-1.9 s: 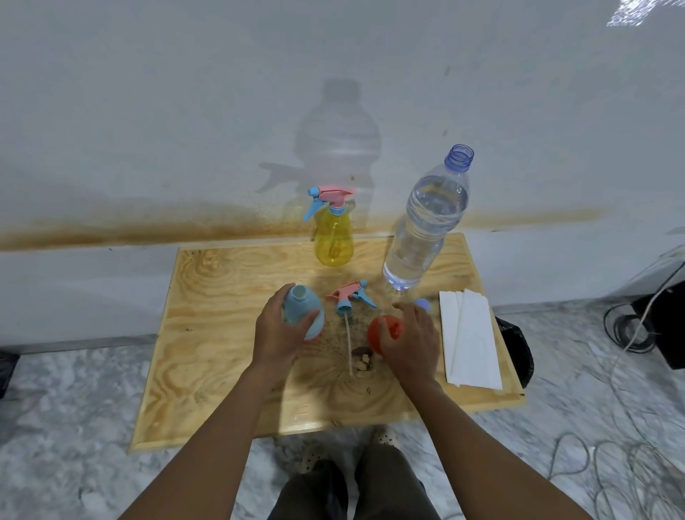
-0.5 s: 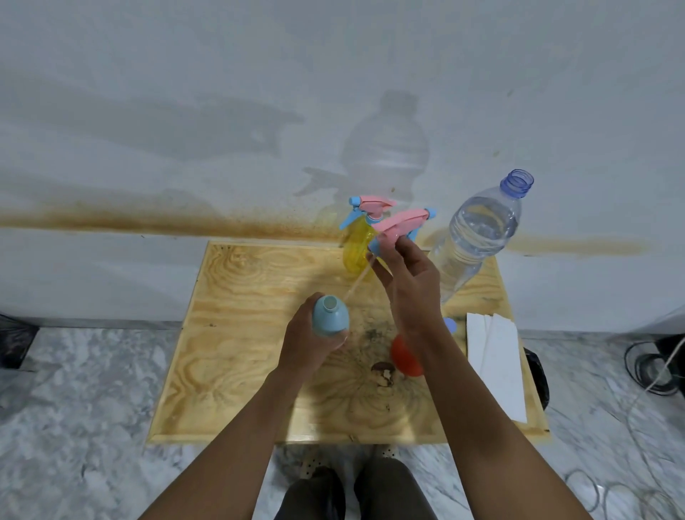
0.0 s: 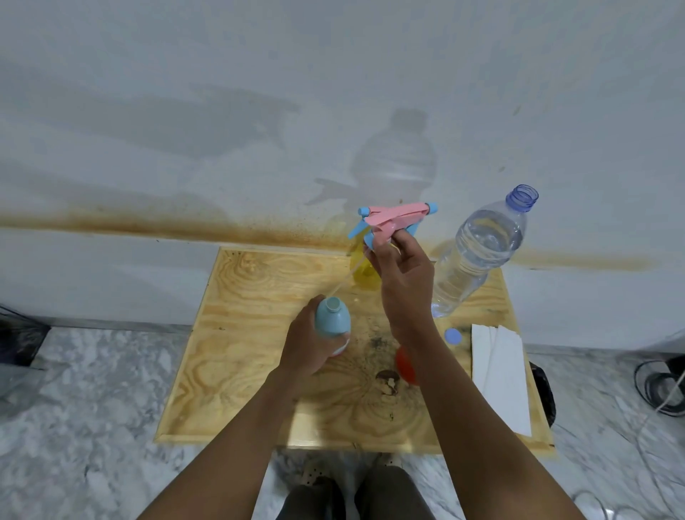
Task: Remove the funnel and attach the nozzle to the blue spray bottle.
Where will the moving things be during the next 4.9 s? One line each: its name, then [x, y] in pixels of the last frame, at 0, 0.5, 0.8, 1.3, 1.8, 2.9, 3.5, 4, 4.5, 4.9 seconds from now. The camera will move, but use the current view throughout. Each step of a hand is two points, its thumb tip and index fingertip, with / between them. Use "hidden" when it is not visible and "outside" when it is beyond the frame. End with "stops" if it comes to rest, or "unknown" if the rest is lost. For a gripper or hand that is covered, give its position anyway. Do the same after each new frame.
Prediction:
light blue spray bottle: [333, 322] [336, 318] [334, 322] [334, 311] [336, 303] [338, 304] [339, 303] [343, 296] [343, 291] [342, 291]
pink spray nozzle with pink collar: [394, 217] [349, 266] [343, 276] [347, 260] [349, 251] [348, 249] [346, 246] [337, 242] [341, 230] [350, 230]
left hand: [350, 335]/[332, 302] [358, 332]/[342, 297] [361, 333]/[344, 299] [355, 317]/[342, 287] [361, 310]/[345, 277] [367, 308]/[352, 269] [363, 308]/[354, 269] [368, 299]/[352, 261] [369, 297]/[354, 254] [365, 297]/[353, 255]
right hand: [376, 236]/[371, 230] [336, 288]/[336, 285] [330, 301]/[337, 285] [335, 280]/[342, 272] [337, 280]/[349, 262] [333, 280]/[342, 254] [350, 272]/[342, 248] [346, 262]/[344, 249] [341, 260]/[343, 242] [342, 260]/[349, 241]

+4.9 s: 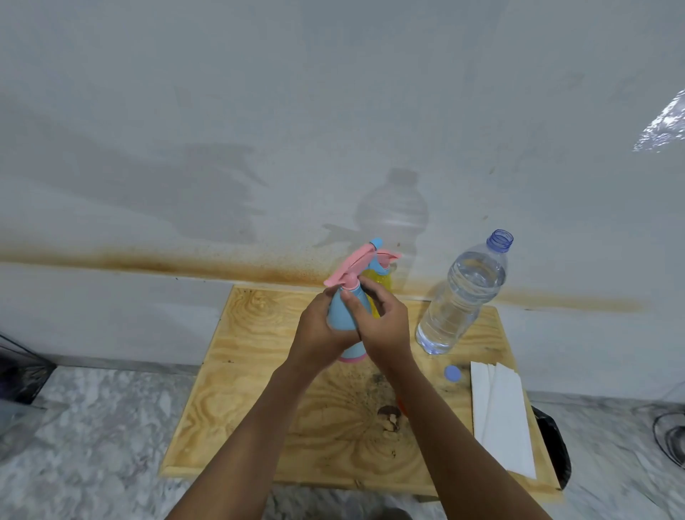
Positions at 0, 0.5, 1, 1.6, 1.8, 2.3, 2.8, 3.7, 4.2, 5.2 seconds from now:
light blue spray bottle: [345, 321] [345, 320] [354, 329] [353, 340] [349, 341] [348, 354] [375, 377] [378, 447] [376, 458] [385, 456]
pink spray nozzle with pink collar: [352, 266] [359, 274] [350, 272] [352, 278] [352, 277] [345, 285] [388, 300] [369, 361] [368, 370] [380, 367]
left hand: [366, 327]/[355, 289] [364, 327]/[362, 293] [370, 328]/[358, 291] [369, 342]/[365, 305] [367, 344]/[362, 305] [361, 357]/[362, 320] [390, 385]/[377, 343] [380, 440]/[375, 431] [378, 450]/[373, 443] [389, 453]/[384, 437]
right hand: [345, 292]/[352, 276] [344, 293]/[358, 279] [347, 301]/[348, 274] [346, 297]/[341, 294] [341, 294]/[340, 294] [346, 309]/[342, 304] [369, 318]/[376, 307] [359, 371]/[355, 376] [361, 383]/[356, 399] [370, 378]/[372, 397]

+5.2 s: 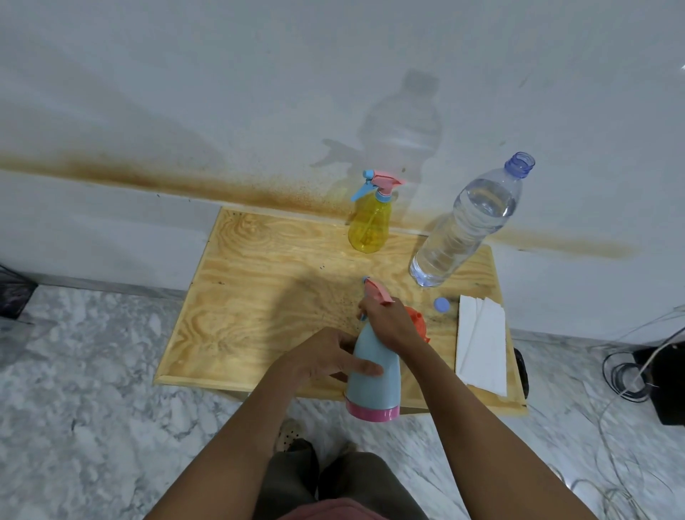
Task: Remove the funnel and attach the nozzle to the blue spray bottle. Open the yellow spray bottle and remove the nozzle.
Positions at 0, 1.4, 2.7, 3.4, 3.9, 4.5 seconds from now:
light blue spray bottle: [375, 373] [316, 262] [308, 216] stops
pink spray nozzle with pink collar: [377, 292] [316, 210] [312, 177] stops
yellow spray bottle: [370, 225] [370, 225] [370, 225] [370, 225] [374, 220] [367, 241]
pink spray nozzle with blue collar: [383, 181] [383, 181] [383, 181] [383, 181] [384, 184] [378, 203]
left hand: [380, 370]/[375, 357] [334, 267]/[314, 242] [319, 228]/[303, 207] [326, 242]/[307, 229] [388, 229]/[370, 217] [385, 255]/[372, 225]
right hand: [365, 303]/[365, 321] [319, 229]/[324, 231] [318, 205]/[323, 196] [357, 233]/[356, 227] [378, 209]/[392, 196] [367, 221]/[378, 215]

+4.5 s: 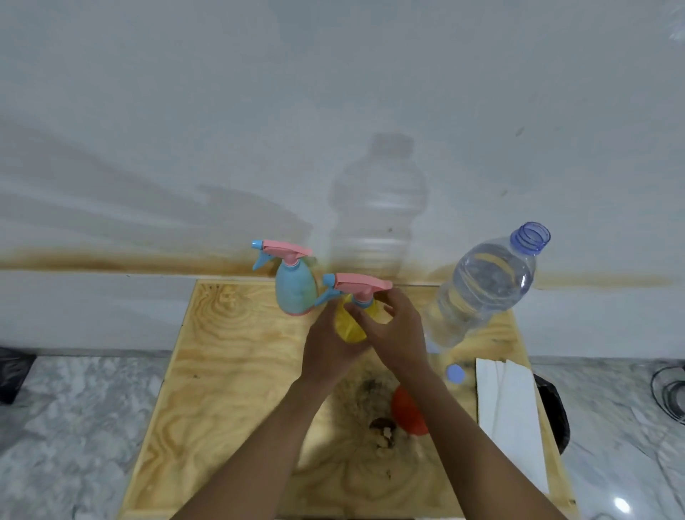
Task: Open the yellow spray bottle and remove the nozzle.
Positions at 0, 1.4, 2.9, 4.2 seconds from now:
yellow spray bottle: [355, 321] [326, 395] [331, 388] [330, 387]
pink spray nozzle with blue collar: [360, 285] [342, 373] [346, 366] [338, 338]
left hand: [378, 335]/[359, 300] [352, 406]/[341, 367] [348, 396]/[331, 361] [356, 403]/[327, 359]
right hand: [350, 305]/[365, 289] [330, 392]/[352, 354] [331, 382]/[347, 365] [337, 362]/[351, 342]

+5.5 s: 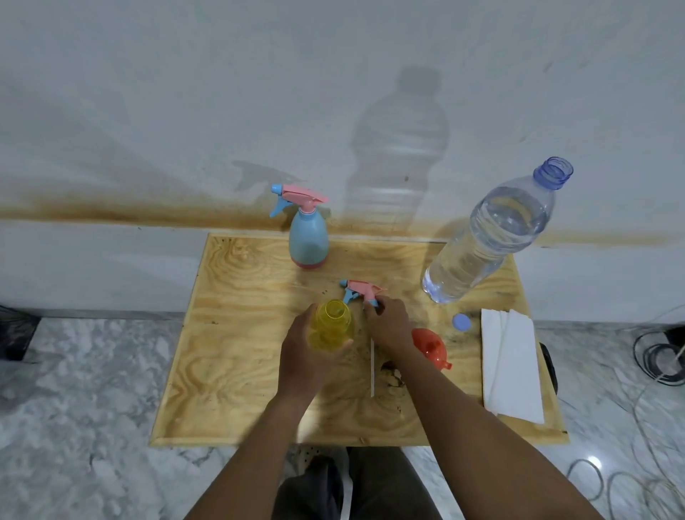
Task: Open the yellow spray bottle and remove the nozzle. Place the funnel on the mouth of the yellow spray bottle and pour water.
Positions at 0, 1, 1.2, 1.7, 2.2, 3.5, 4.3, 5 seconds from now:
yellow spray bottle: [331, 326] [331, 329] [332, 330] [333, 328] [334, 349] [334, 349] [329, 345] [335, 341]
red plastic funnel: [429, 350] [425, 354] [425, 354] [418, 352] [388, 319] [349, 288] [337, 303] [343, 299]
left hand: [352, 340]/[323, 303] [353, 340]/[318, 304] [354, 341]/[325, 305] [354, 341]/[325, 304] [366, 337]/[342, 277] [321, 271]/[328, 297] [348, 336]/[329, 304] [357, 331]/[334, 301]
right hand: [366, 301]/[369, 302] [420, 355]/[436, 338] [414, 359]/[437, 339] [424, 340]/[430, 331] [395, 295]/[396, 311] [376, 285]/[373, 302] [363, 295]/[364, 294] [386, 283]/[386, 292]

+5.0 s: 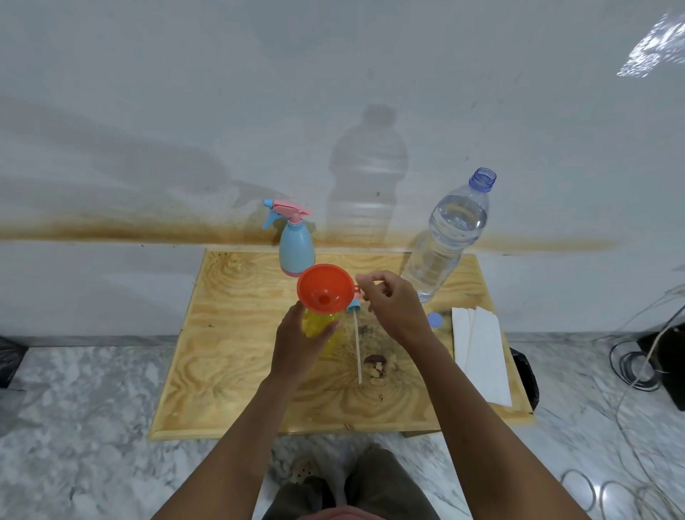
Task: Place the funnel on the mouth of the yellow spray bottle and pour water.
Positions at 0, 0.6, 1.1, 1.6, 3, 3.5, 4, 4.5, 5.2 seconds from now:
yellow spray bottle: [319, 325] [342, 319] [355, 322] [355, 321] [356, 321] [354, 320] [347, 322] stops
red plastic funnel: [325, 288] [340, 282] stops
large clear water bottle: [448, 236] [448, 236] [453, 239] [454, 237] [456, 277] [461, 314] [467, 344] [470, 347] [468, 351]
left hand: [339, 320]/[318, 296] [353, 315]/[342, 293] [354, 315]/[340, 296] [351, 318]/[337, 300] [354, 316]/[338, 295] [356, 308]/[345, 293] stops
right hand: [360, 273]/[362, 283] [439, 259]/[477, 242] [439, 252]/[453, 230] [434, 249]/[447, 224] [437, 272]/[427, 232] [434, 298]/[415, 252] [420, 321]/[399, 286] [415, 325]/[390, 290] [412, 326]/[404, 298]

